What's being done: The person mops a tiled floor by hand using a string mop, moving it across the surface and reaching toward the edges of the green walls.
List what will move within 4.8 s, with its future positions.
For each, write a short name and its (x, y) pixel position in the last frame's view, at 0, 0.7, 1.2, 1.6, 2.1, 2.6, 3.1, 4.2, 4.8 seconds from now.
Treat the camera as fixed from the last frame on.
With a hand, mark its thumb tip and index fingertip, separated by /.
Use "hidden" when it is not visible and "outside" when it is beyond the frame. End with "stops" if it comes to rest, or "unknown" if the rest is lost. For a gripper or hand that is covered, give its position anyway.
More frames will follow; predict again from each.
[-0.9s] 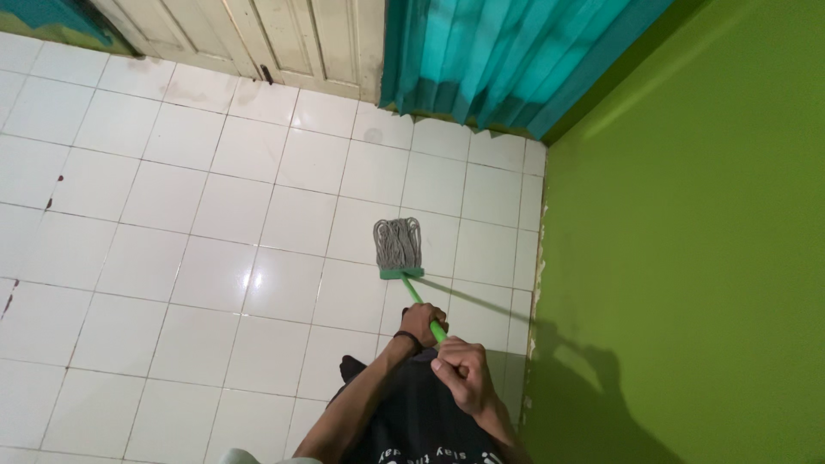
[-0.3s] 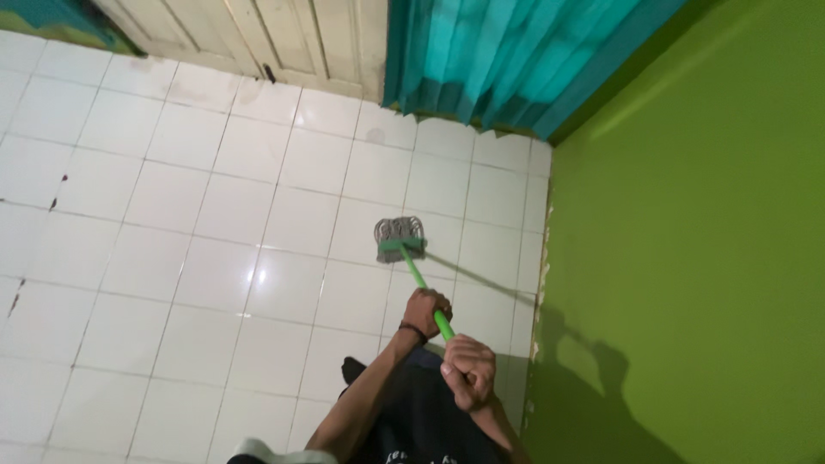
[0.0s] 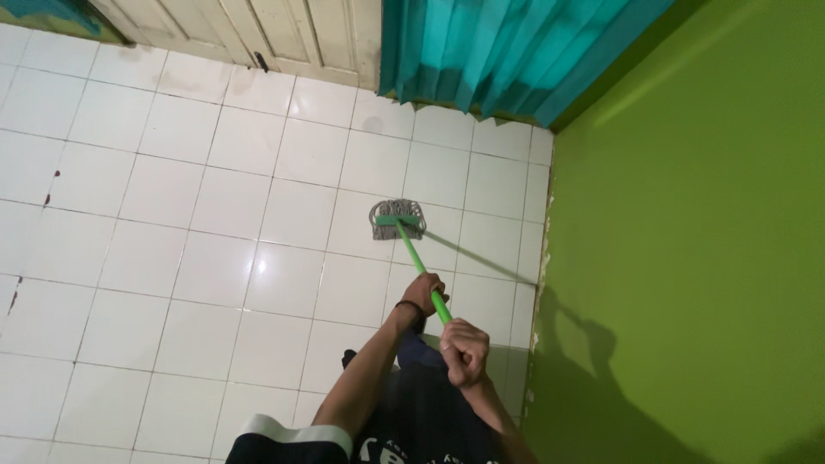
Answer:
green-handled string mop: (411, 249) (407, 281) (411, 246) (403, 269) (335, 336) (336, 340) (410, 326) (360, 299) (393, 313)
left hand: (446, 298)/(437, 294) (444, 322)/(441, 318) (437, 296)/(432, 295) (438, 306)/(430, 307) (386, 353)/(378, 354) (408, 341)/(400, 341) (448, 348)/(436, 351) (417, 335)/(407, 332) (428, 338)/(420, 338)
right hand: (441, 343)/(452, 355) (436, 340)/(448, 356) (431, 338)/(445, 351) (446, 346)/(456, 358) (373, 412)/(400, 407) (409, 386)/(431, 390) (419, 405)/(439, 419) (406, 401)/(426, 408) (399, 416)/(432, 411)

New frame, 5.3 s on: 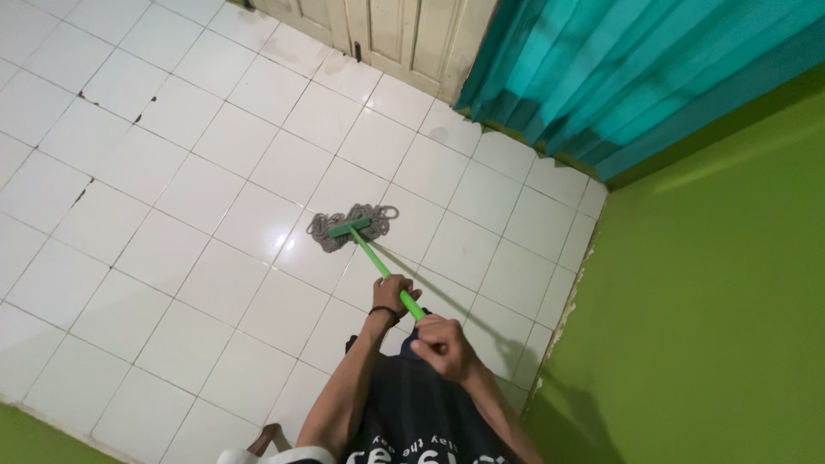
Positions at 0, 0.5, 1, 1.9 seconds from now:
green-handled string mop: (371, 255) (416, 226) (443, 265) (445, 271)
left hand: (419, 292)/(407, 297) (454, 272)/(440, 278) (466, 315)/(453, 315) (469, 316)/(458, 316)
right hand: (411, 343)/(437, 349) (463, 383)/(492, 389) (446, 384)/(477, 397) (462, 354)/(471, 376)

